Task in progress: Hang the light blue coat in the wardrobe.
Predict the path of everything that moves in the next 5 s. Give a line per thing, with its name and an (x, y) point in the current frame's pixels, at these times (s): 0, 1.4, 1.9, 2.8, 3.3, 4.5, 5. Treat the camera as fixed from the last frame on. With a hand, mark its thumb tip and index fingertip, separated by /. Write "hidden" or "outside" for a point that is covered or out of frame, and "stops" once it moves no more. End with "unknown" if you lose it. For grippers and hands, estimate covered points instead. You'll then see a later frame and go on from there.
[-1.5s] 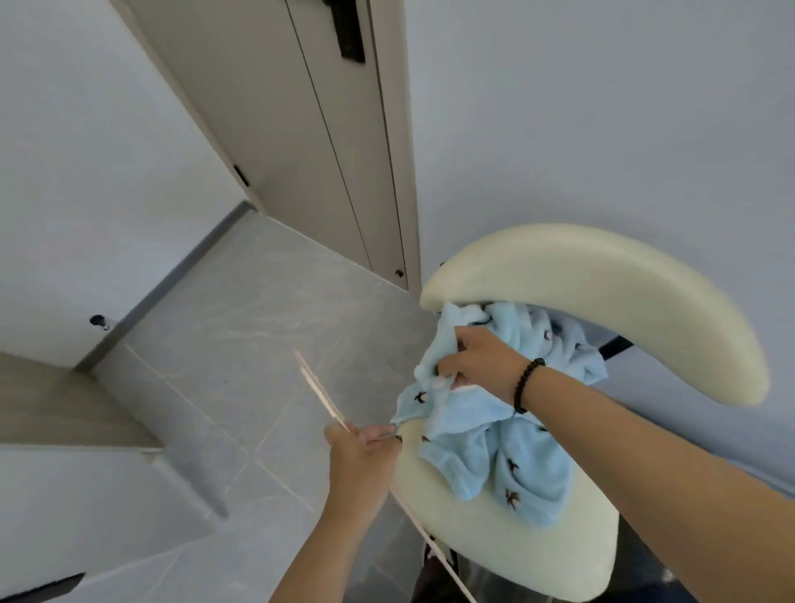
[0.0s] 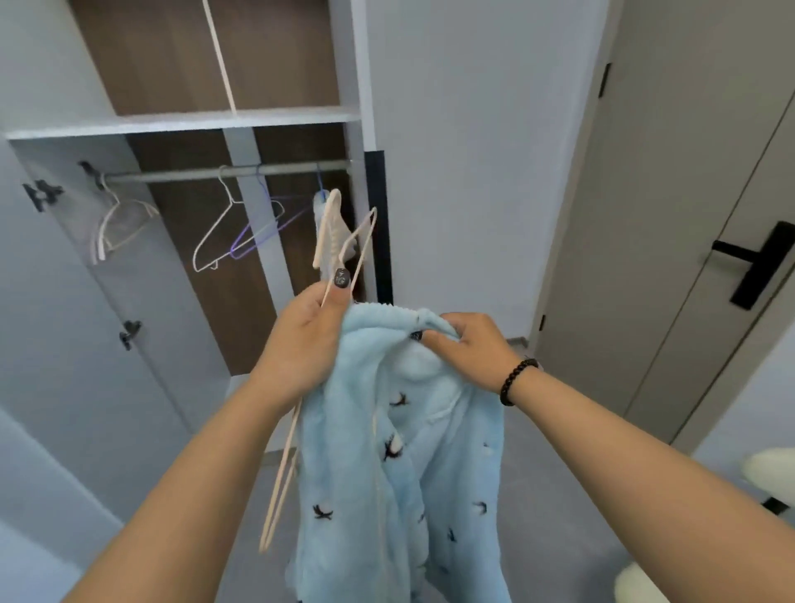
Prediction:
light blue fleece coat: (397, 448) (222, 330) (208, 228) (209, 250) (250, 257) (224, 245) (224, 244)
peach clothes hanger: (317, 348) (176, 328) (151, 250) (138, 234) (178, 201) (226, 190) (213, 199)
left hand: (343, 280)/(343, 318) (176, 342)/(187, 360) (141, 259)/(163, 273) (131, 238)/(123, 230) (222, 299)/(216, 304) (164, 201)/(163, 212) (143, 189)/(127, 200)
right hand: (423, 334)/(452, 352) (201, 253)/(196, 267) (212, 129)/(215, 142) (182, 202)/(168, 200) (216, 181)/(209, 176) (273, 189)/(266, 184) (253, 190)/(246, 189)

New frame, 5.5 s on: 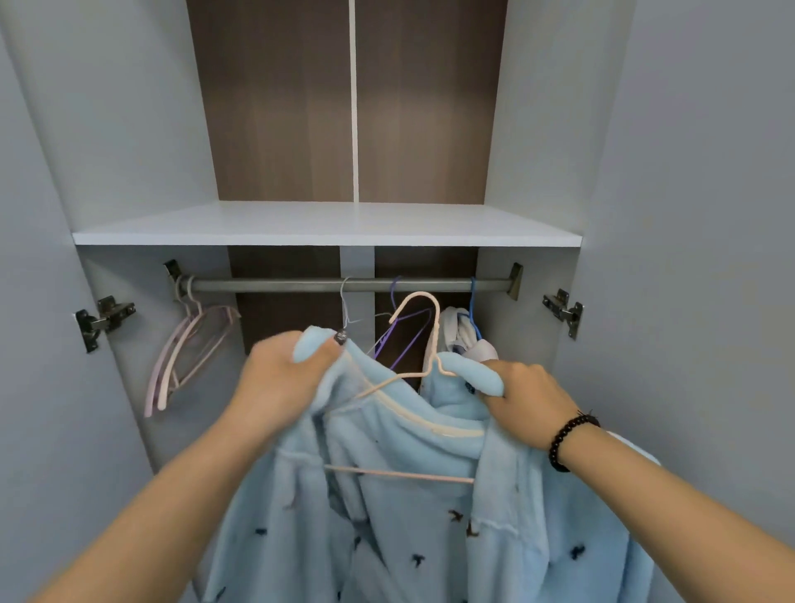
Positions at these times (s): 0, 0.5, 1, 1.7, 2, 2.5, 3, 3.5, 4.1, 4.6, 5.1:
light blue fleece coat: (416, 497) (433, 503) (445, 486) (437, 435) (440, 392) (444, 362) (442, 375) (444, 389) (442, 392) (440, 375) (445, 382)
peach clothes hanger: (416, 410) (436, 383) (442, 381) (387, 320) (410, 286) (432, 270) (417, 260) stops
left hand: (345, 332)/(328, 363) (461, 435)/(460, 455) (431, 455)/(441, 449) (405, 420)/(407, 413) (409, 370)/(404, 380) (420, 350)/(408, 350) (428, 367)/(417, 376) (415, 377)/(412, 381) (406, 379)/(400, 384) (404, 374)/(406, 373) (400, 388)/(404, 383)
right hand: (480, 385)/(476, 393) (477, 415)/(480, 428) (498, 425)/(496, 431) (453, 371)/(458, 372) (463, 332)/(462, 329) (460, 317)/(456, 312) (459, 333)/(471, 311) (445, 391)/(441, 385) (440, 415)/(443, 404) (426, 385)/(424, 394) (429, 382)/(428, 393)

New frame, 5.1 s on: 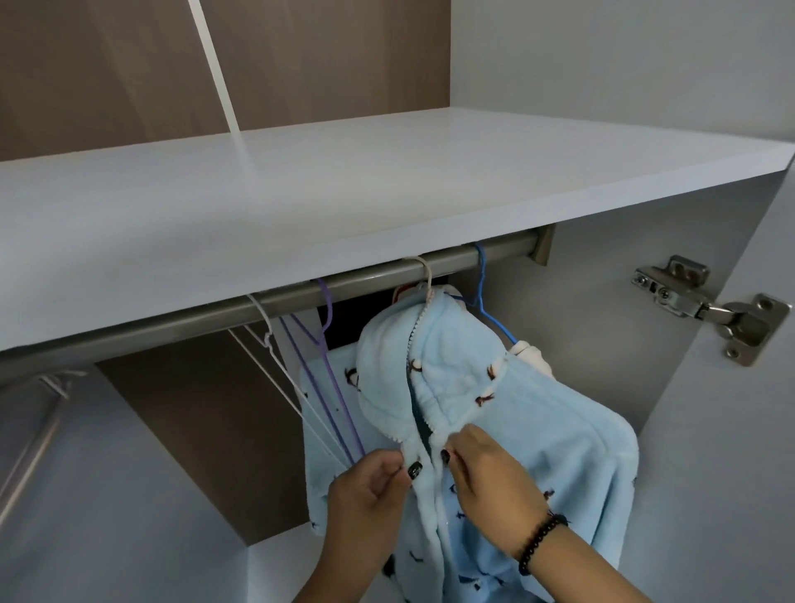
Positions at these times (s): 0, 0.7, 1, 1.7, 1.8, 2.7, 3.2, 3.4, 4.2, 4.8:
left hand: (404, 473)/(413, 477) (410, 477)/(419, 477) (411, 463)/(426, 468) (419, 458)/(430, 458) (420, 458)/(430, 459) (423, 440)/(426, 437) (421, 434)/(425, 433) (423, 431)/(425, 434) (420, 448)/(422, 447) (419, 377)/(420, 353)
right hand: (449, 449)/(450, 466) (444, 454)/(445, 474) (449, 451)/(446, 462) (459, 445)/(450, 455) (460, 444)/(452, 456) (434, 450)/(447, 458) (441, 438)/(450, 454) (447, 438)/(454, 462) (445, 448)/(461, 479) (490, 334)/(455, 307)

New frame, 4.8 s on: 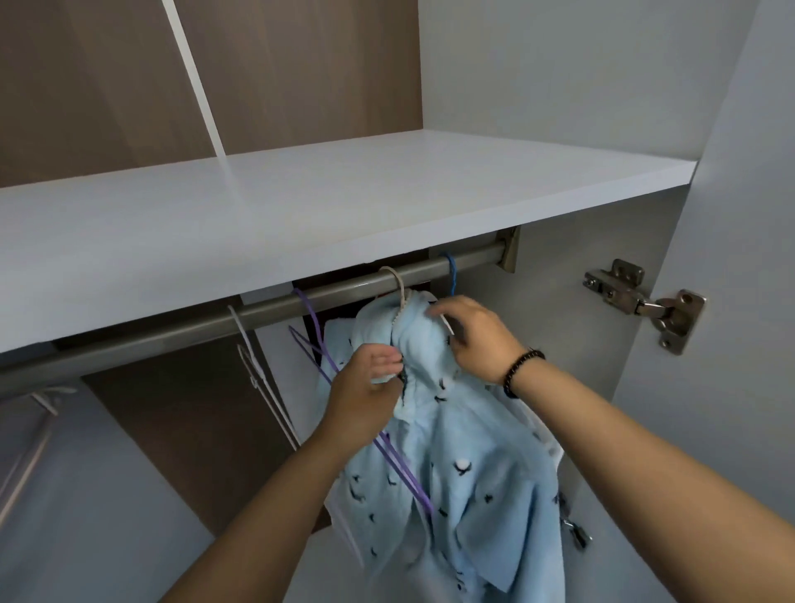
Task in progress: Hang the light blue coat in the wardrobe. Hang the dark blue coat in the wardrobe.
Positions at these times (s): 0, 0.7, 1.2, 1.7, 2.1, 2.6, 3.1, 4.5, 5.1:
light blue fleece coat: (447, 454) (432, 448) (429, 453) (438, 453) (425, 446) (442, 457) (448, 437) (456, 518) (456, 518)
peach clothes hanger: (401, 291) (401, 291) (401, 291) (401, 291) (401, 291) (401, 291) (429, 283) (457, 323) hidden
left hand: (397, 379)/(397, 356) (419, 392)/(407, 359) (413, 413)/(405, 406) (421, 423)/(436, 410) (386, 311)/(379, 312) (365, 312)/(354, 328) (369, 341)/(373, 341) outside unknown
right hand: (462, 337)/(430, 313) (430, 347)/(413, 333) (450, 350)/(452, 351) (466, 378)/(463, 386) (420, 394)/(427, 365) (438, 387)/(430, 361) (482, 360)/(474, 343) outside unknown

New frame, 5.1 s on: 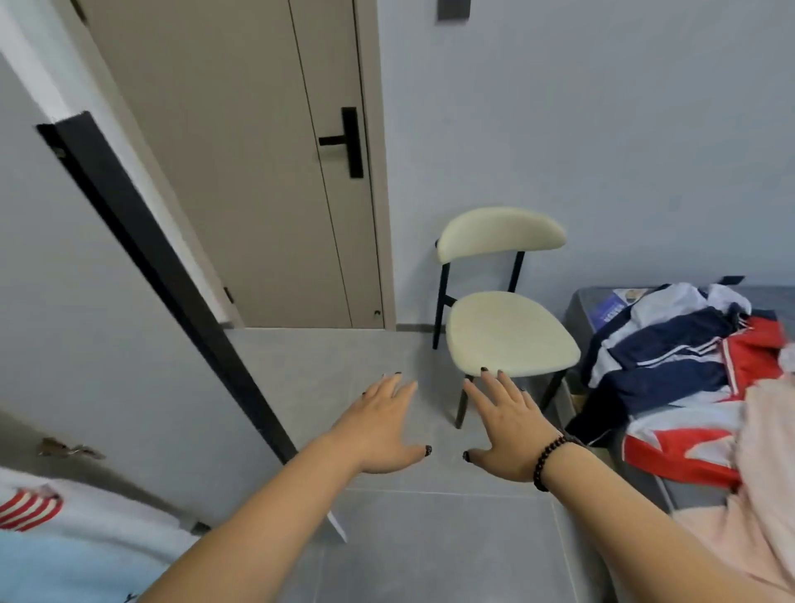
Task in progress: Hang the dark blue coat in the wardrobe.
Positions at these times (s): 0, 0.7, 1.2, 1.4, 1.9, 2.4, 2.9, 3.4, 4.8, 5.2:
dark blue and white jacket: (658, 348) (658, 348) (658, 348) (658, 348) (658, 348) (658, 348) (678, 335) (677, 316) (553, 315) (502, 374)
left hand: (431, 444)/(416, 372) (562, 356)/(549, 322) (634, 336)/(631, 317) (667, 350)/(659, 334) (697, 402)/(680, 391) (660, 388)/(649, 374) (690, 331)/(695, 340) (672, 283)/(682, 299) (570, 227)/(588, 211) (552, 302)/(525, 272)
right hand: (458, 447)/(464, 372) (586, 372)/(594, 329) (655, 358)/(660, 345) (690, 373)/(694, 359) (728, 406)/(726, 395) (704, 401)/(703, 393) (724, 342)/(712, 344) (717, 287)/(711, 275) (631, 217)/(630, 230) (522, 224)/(530, 236)

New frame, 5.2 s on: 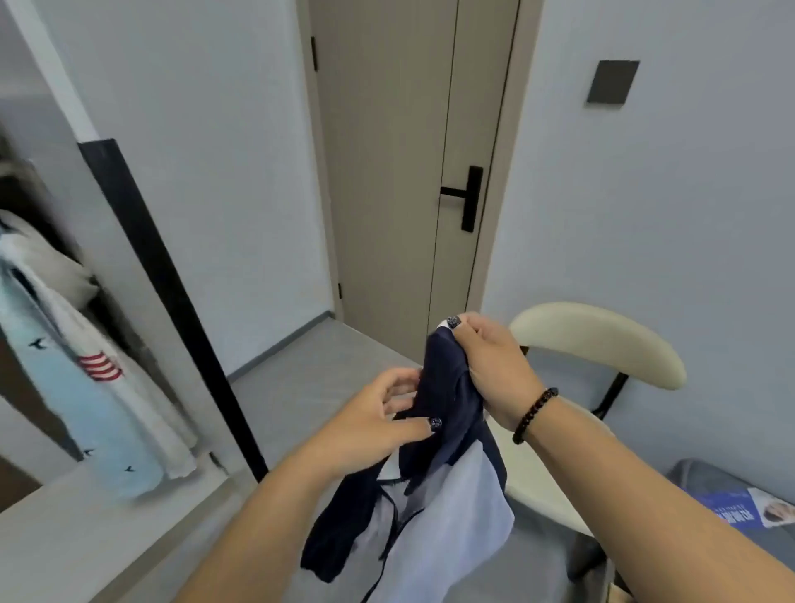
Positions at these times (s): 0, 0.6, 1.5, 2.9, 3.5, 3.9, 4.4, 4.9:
dark blue and white jacket: (429, 479) (315, 474) (259, 436) outside outside outside outside outside
left hand: (432, 421)/(431, 377) (225, 428)/(241, 425) (141, 362)/(137, 383) outside outside outside outside outside
right hand: (451, 326)/(444, 341) (248, 326)/(247, 346) (278, 339)/(258, 338) outside outside outside outside outside

